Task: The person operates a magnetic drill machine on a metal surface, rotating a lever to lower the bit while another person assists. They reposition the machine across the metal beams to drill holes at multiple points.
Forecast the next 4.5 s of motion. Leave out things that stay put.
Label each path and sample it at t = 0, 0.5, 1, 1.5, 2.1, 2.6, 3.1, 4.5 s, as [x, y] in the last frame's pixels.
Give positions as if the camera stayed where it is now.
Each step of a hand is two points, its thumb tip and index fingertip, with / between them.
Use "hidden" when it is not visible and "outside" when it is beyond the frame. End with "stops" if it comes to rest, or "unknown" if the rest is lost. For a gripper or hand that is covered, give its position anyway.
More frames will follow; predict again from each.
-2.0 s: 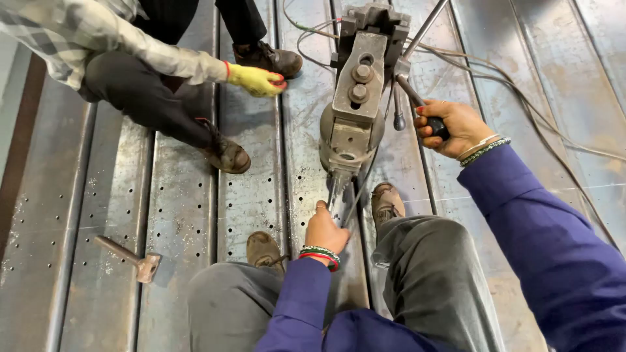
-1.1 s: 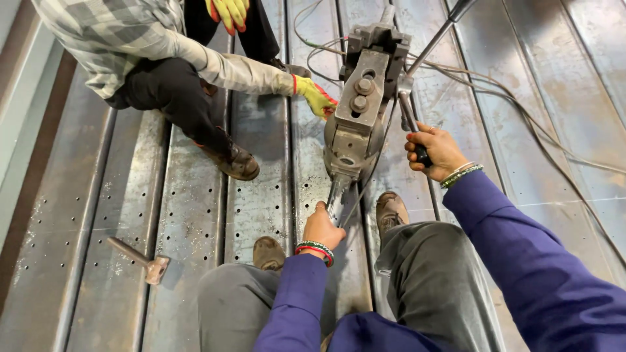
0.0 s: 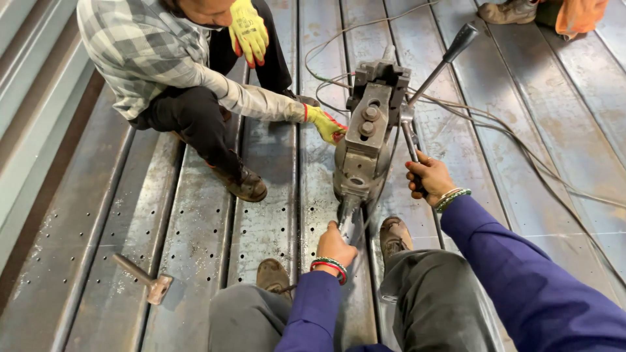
left hand: [350, 248]/[333, 223] [350, 247]/[325, 224] [347, 240]/[325, 219] [358, 249]/[333, 242] [355, 245]/[333, 234] [353, 240]/[328, 230] stops
right hand: [407, 163]/[405, 156] [401, 166]/[407, 150] [402, 175]/[409, 156] [518, 26]/[506, 30] [496, 5]/[468, 28] [486, 9]/[467, 30] [480, 6]/[462, 30] [480, 14]/[462, 34]

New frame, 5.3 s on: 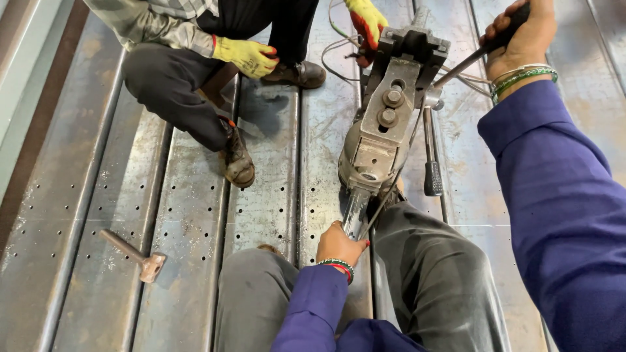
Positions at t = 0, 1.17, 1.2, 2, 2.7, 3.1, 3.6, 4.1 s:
right hand: outside/[518, 13] outside/[517, 15] outside/[518, 15] outside/[521, 20] outside/[516, 19] outside/[518, 21] stops

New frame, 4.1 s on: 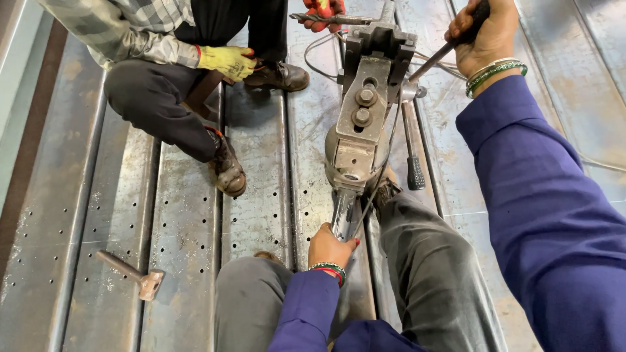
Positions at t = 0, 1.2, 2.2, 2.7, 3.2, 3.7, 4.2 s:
grey magnetic drill machine: [362, 120] [360, 124] [359, 123] [326, 134] [315, 132] [352, 127] [355, 125]
right hand: outside/[477, 10] outside/[474, 10] outside/[474, 9] outside/[413, 22] outside/[403, 18] outside/[460, 14] outside/[465, 17]

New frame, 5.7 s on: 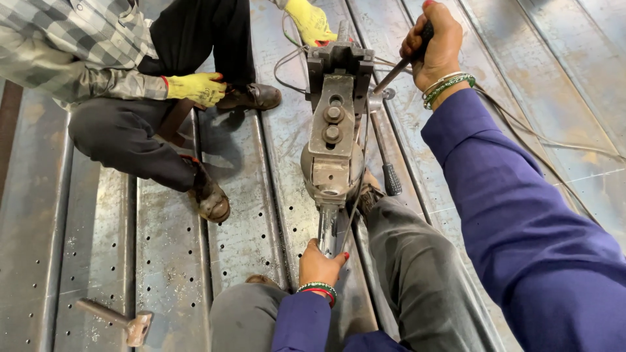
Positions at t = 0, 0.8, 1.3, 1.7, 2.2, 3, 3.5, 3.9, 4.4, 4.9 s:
left hand: [343, 256]/[311, 242] [345, 253]/[312, 239] [346, 253]/[313, 240] [346, 253]/[312, 239] [347, 254]/[313, 240] [346, 254]/[314, 242] [347, 252]/[312, 238] [348, 254]/[316, 245] [341, 258]/[318, 247] [341, 258]/[325, 252]

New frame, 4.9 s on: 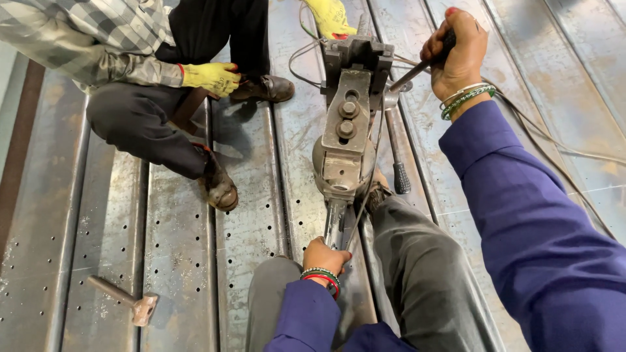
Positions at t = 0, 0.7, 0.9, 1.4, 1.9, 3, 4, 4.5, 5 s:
grey magnetic drill machine: [346, 131] [348, 129] [345, 133] [343, 138] [339, 144] [349, 153] [358, 162] [351, 159] [343, 157]
left hand: [346, 255]/[330, 248] [350, 251]/[331, 247] [349, 252]/[329, 247] [344, 257]/[328, 252] [419, 212]/[392, 193] [349, 278]/[340, 275] [362, 292]/[351, 288] [363, 288]/[354, 287] [356, 285]/[347, 286]
right hand: [455, 10]/[450, 33] [457, 13]/[451, 34] [450, 45]/[447, 62] [419, 147]/[410, 146] outside/[433, 22] [415, 159]/[412, 151] [426, 166]/[428, 162] [403, 195]/[407, 170] [431, 158]/[451, 136]

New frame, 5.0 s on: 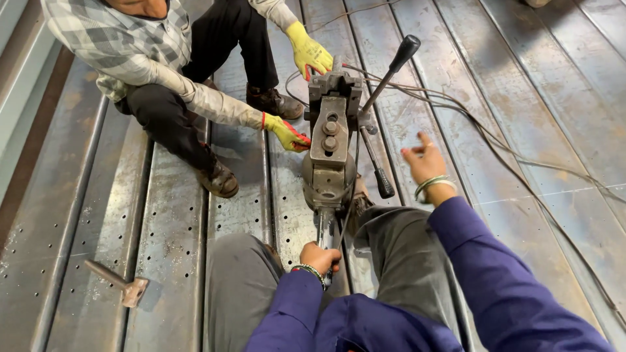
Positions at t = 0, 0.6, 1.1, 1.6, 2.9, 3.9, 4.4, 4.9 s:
grey magnetic drill machine: [331, 147] [325, 158] [331, 154] [334, 153] [335, 152] [334, 153] [334, 153] [345, 156]
left hand: [337, 254]/[330, 256] [334, 263]/[314, 262] [336, 264]/[321, 263] [339, 262]/[321, 261] [343, 259]/[322, 259] [341, 256]/[319, 255] [343, 257]/[324, 258] [344, 257]/[328, 258]
right hand: [404, 151]/[421, 133] [447, 29]/[426, 35] [424, 27]/[408, 50] [429, 27]/[414, 49] [429, 31]/[413, 52] [432, 35]/[416, 54] [431, 33]/[414, 55] [441, 41]/[430, 65]

